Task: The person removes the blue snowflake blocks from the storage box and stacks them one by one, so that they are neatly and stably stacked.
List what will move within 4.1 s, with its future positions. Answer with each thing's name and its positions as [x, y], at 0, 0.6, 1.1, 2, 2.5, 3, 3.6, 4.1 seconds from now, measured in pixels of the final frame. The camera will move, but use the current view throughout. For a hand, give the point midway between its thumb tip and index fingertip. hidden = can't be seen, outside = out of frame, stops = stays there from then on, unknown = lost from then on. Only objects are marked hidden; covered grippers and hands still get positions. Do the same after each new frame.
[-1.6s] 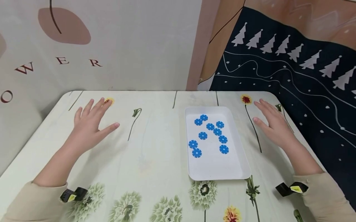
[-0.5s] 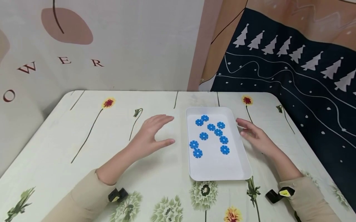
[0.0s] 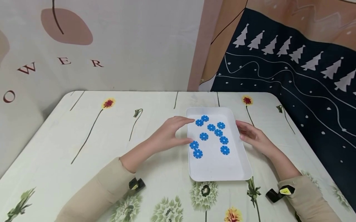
blue snowflake block: [204, 136] [204, 136] [204, 136] [204, 137] [204, 138] [203, 136] [203, 131] [193, 128]
left hand: [189, 131] [201, 131] [203, 136] [200, 139] [201, 140] [201, 137] [199, 133] [189, 129]

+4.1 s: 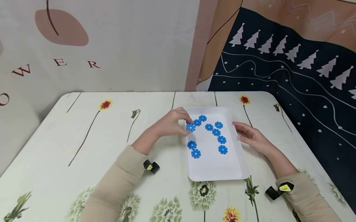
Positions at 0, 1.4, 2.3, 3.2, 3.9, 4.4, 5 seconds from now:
blue snowflake block: [191, 128] [167, 137] [166, 140] stops
left hand: [187, 129] [162, 139] [161, 141] [177, 137] [194, 151] [193, 155] [192, 156]

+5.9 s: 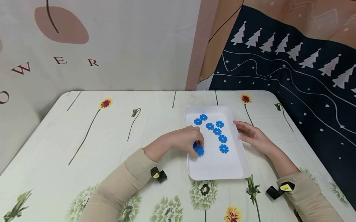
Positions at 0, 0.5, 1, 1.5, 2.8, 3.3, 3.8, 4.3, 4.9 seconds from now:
blue snowflake block: [199, 151] [199, 146] [192, 136] [175, 135] [167, 137] stops
left hand: [194, 152] [194, 148] [186, 138] [170, 137] [160, 139] [161, 139] [161, 140] [163, 137] [181, 137]

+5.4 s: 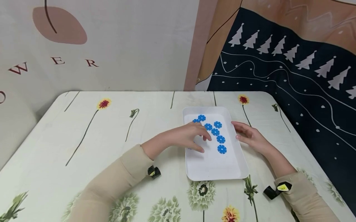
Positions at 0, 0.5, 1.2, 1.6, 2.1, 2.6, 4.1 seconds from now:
blue snowflake block: [222, 149] [222, 149] [221, 150] [220, 151] [221, 149] [218, 146] [183, 138]
left hand: [202, 147] [216, 152] [218, 153] [217, 153] [217, 152] [215, 149] [179, 140]

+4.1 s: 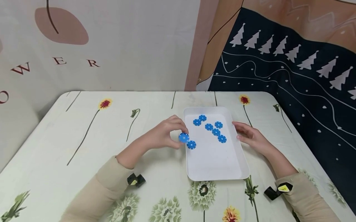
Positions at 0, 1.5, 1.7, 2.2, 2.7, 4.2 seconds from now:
blue snowflake block: [184, 138] [166, 137] stops
left hand: [180, 140] [161, 139] [162, 139] [162, 140] [162, 140] [190, 137]

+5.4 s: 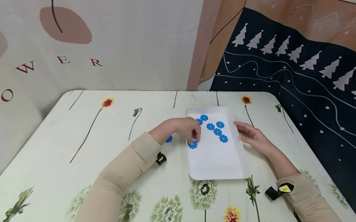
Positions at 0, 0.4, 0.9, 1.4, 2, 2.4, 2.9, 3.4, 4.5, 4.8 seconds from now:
blue snowflake block: [193, 144] [193, 145] [193, 147] [193, 149] [195, 146] [200, 140] [199, 135] [188, 133] [169, 135] [168, 136]
left hand: [191, 144] [190, 144] [190, 144] [190, 145] [193, 142] [198, 137] [196, 131] [184, 129] [163, 132] [162, 132]

